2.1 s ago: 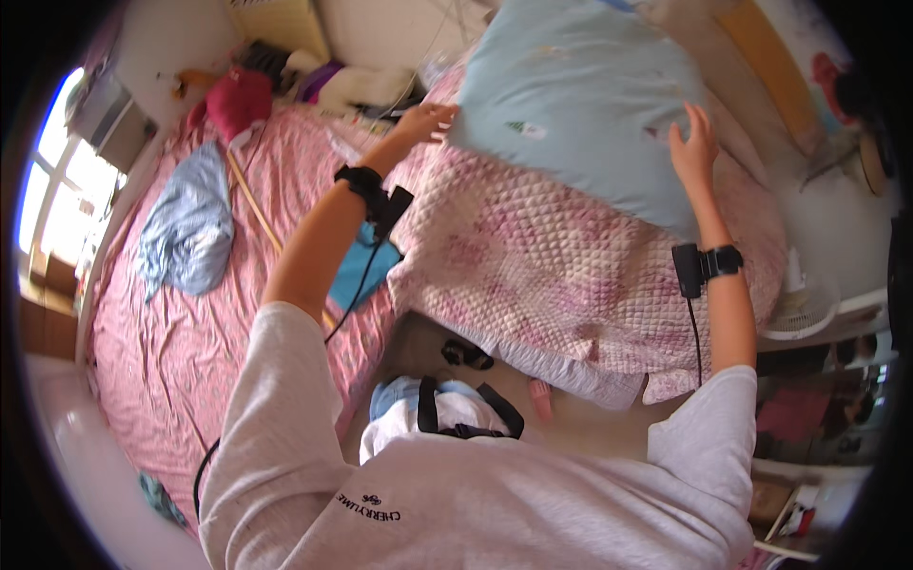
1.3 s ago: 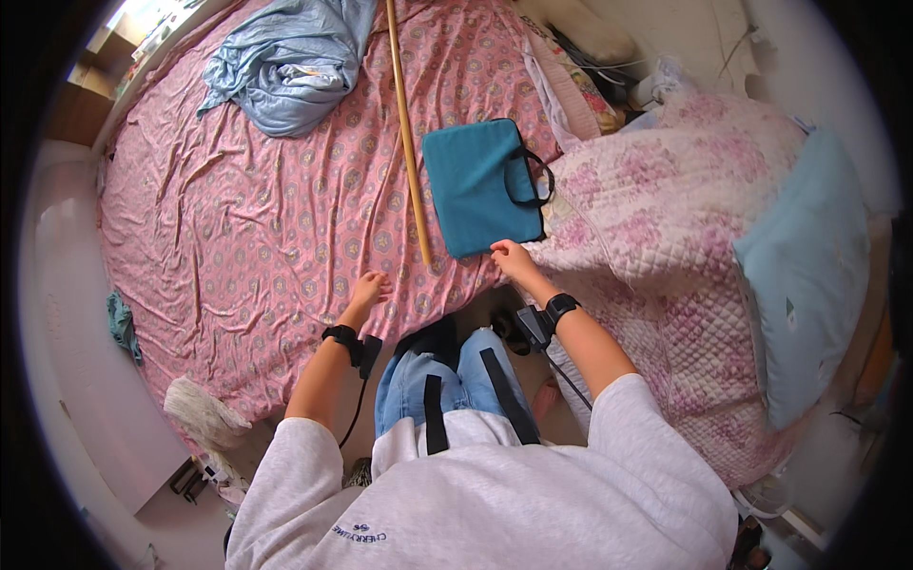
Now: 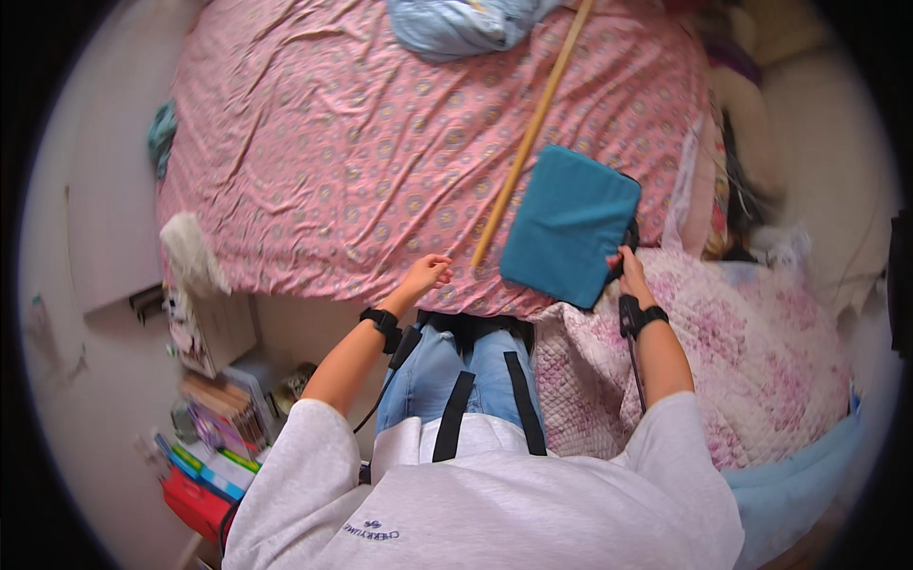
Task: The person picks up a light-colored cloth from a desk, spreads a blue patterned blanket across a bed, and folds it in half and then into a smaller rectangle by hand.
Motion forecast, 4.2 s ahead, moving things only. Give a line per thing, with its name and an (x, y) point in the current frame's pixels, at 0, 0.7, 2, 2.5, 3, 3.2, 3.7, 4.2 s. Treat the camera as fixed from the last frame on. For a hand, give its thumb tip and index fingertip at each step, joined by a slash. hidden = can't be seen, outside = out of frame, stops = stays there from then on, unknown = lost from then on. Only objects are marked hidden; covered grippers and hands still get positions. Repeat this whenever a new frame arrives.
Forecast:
teal laptop bag: (571, 225) (390, 294) (142, 329) (143, 312) (145, 309) (144, 308) (143, 303) (147, 301)
left hand: (445, 263)/(450, 263) (308, 315)/(315, 308) (153, 329)/(158, 323) (163, 302)/(163, 303) (165, 301)/(164, 302) (166, 301)/(162, 302) (159, 295)/(159, 297) (152, 297)/(155, 302)
right hand: (620, 247)/(619, 255) (392, 241)/(405, 262) (121, 333)/(123, 332) (127, 319)/(130, 319) (131, 316)/(133, 315) (130, 313)/(133, 313) (129, 302)/(133, 297) (122, 291)/(128, 275)

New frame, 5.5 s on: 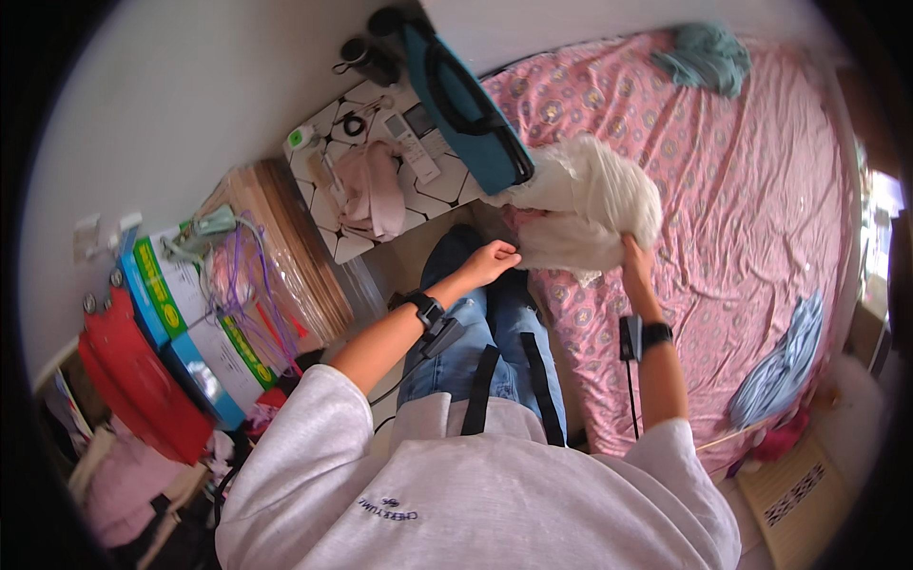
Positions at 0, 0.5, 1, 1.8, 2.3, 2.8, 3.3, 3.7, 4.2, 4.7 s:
cream cloth: (588, 202) (640, 286) (572, 278) (354, 218) (359, 209) (358, 198) stops
left hand: (519, 258)/(514, 252) (570, 284)/(561, 226) (507, 243)/(530, 237) (313, 215)/(329, 208) (327, 202)/(308, 203) (352, 176)/(344, 167) (488, 237)/(488, 230) (552, 296)/(550, 288) (608, 426)/(604, 419) (625, 448)/(625, 439)
right hand: (627, 237)/(624, 231) (693, 340)/(686, 321) (613, 350)/(607, 313) (360, 217)/(375, 205) (507, 112)/(530, 78) (539, 99)/(549, 91) (590, 324)/(583, 318) (570, 416)/(568, 408) (551, 474)/(549, 469) (569, 484)/(567, 478)

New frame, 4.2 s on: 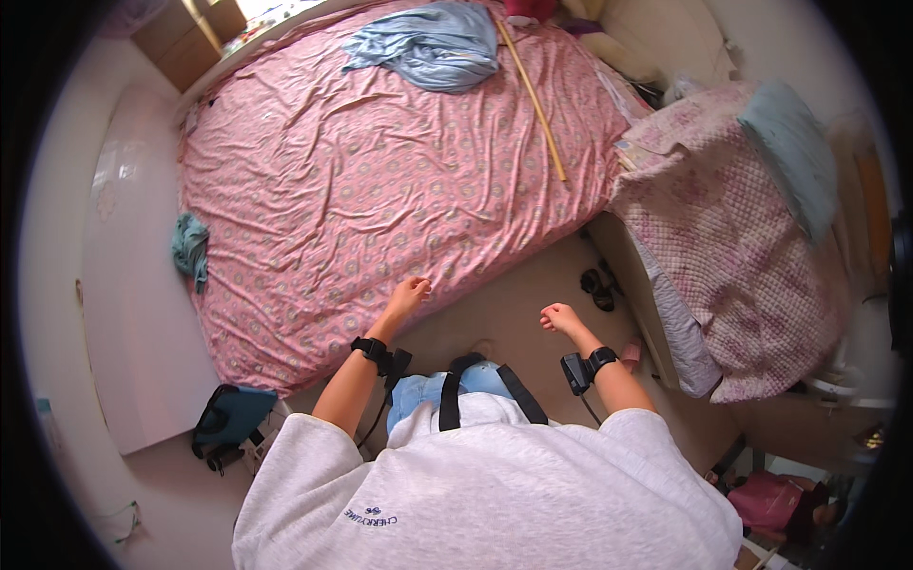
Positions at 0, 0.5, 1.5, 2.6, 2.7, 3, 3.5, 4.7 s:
light blue patterned blanket: (431, 44) (431, 44) (431, 44) (454, 57) (458, 57) (477, 89) (470, 117) (464, 125)
left hand: (426, 282)/(428, 285) (483, 232)/(480, 233) (477, 172)/(457, 162) (474, 154)/(466, 160) (476, 151)/(471, 158) (513, 190)/(506, 187) (502, 232)/(502, 229) (473, 177)/(487, 170)
right hand: (546, 310)/(541, 313) (568, 276)/(562, 280) (514, 119)/(511, 119) (508, 112)/(505, 121) (513, 120)/(510, 129) (558, 197)/(558, 212) (505, 152)/(509, 136) (532, 141)/(524, 161)

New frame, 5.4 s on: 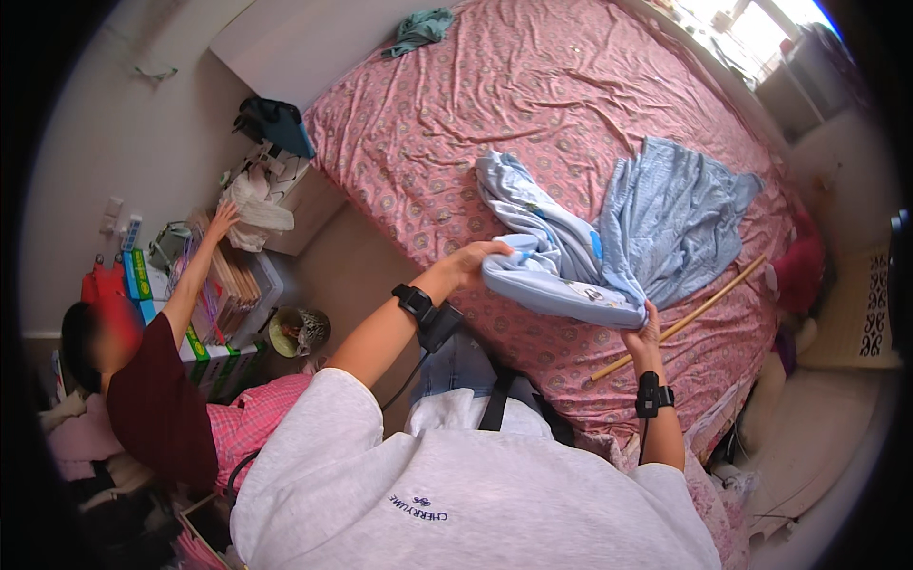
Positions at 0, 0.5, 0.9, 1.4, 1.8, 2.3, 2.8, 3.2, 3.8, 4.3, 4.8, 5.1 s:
light blue patterned blanket: (613, 242) (588, 224) (576, 207) (643, 284) (592, 310) (546, 273) (607, 137) (616, 173) (611, 174) (612, 158) (621, 158) (624, 163)
left hand: (512, 250)/(522, 255) (413, 226)/(433, 229) (350, 132)/(366, 135) (435, 190)/(444, 185) (423, 257)/(412, 260) (245, 245)/(249, 253) outside (499, 164)/(497, 173) (527, 218)/(526, 244) (448, 130)/(466, 142) (453, 190)/(470, 236) (494, 160)/(507, 165)
right hand: (648, 302)/(637, 296) (599, 260)/(594, 262) (687, 235)/(668, 222) (767, 562)/(776, 541) (604, 534)/(602, 532) (556, 395)/(543, 399) (789, 137)/(784, 133) (612, 266)/(605, 272) (574, 251)/(565, 251) (607, 271)/(602, 249) (510, 212)/(500, 200) (537, 241)/(519, 231)

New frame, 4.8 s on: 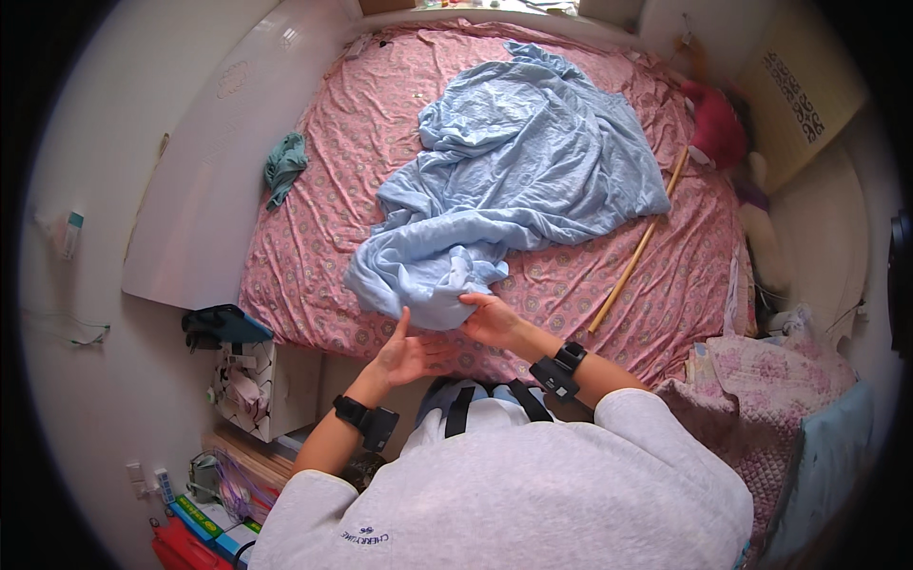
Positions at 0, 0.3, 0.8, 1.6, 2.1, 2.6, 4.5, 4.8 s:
light blue patterned blanket: (514, 178) (518, 177) (495, 198) (475, 197) (467, 172) (410, 199) outside (367, 18)
left hand: (409, 313)/(448, 337) (422, 265)/(434, 260) (206, 377)/(218, 357) (280, 246)/(299, 249) (354, 239)/(373, 245) (152, 306)/(166, 301) unknown
right hand: (465, 299)/(450, 294) (501, 304)/(481, 306) (539, 233)/(508, 236) (507, 295)/(488, 288) (435, 267)/(418, 263) (542, 214)/(517, 204) unknown

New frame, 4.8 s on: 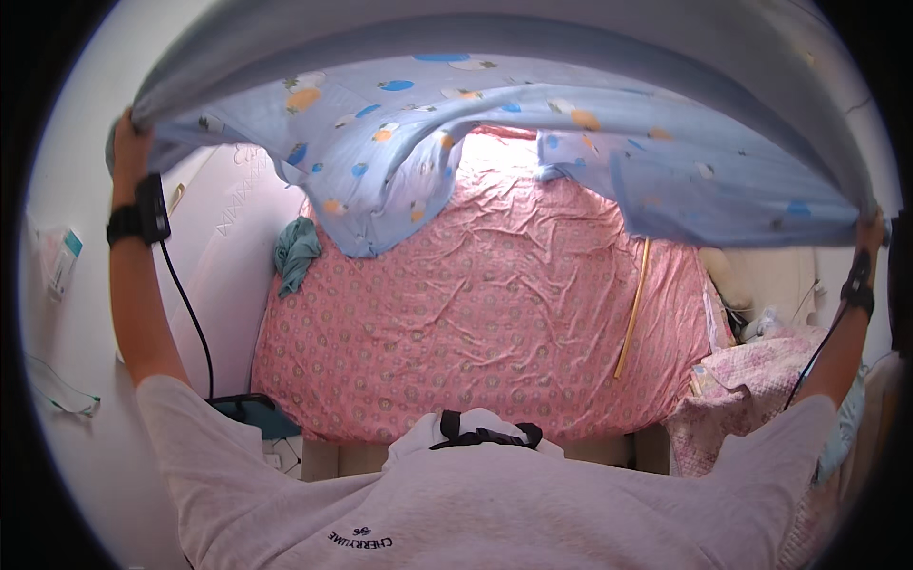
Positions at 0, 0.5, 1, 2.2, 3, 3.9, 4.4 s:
light blue patterned blanket: (485, 114) (482, 303) (481, 279) (489, 3) (471, 180) (469, 287) (478, 224)
left hand: (145, 119)/(139, 104) (211, 379)/(222, 377) (304, 444)/(271, 453) unknown
right hand: (839, 219)/(834, 224) (752, 377)/(739, 376) (662, 437)/(658, 464) (776, 45)/(780, 37) (746, 288)/(743, 293) (689, 457)/(692, 465) (687, 282)/(682, 282)

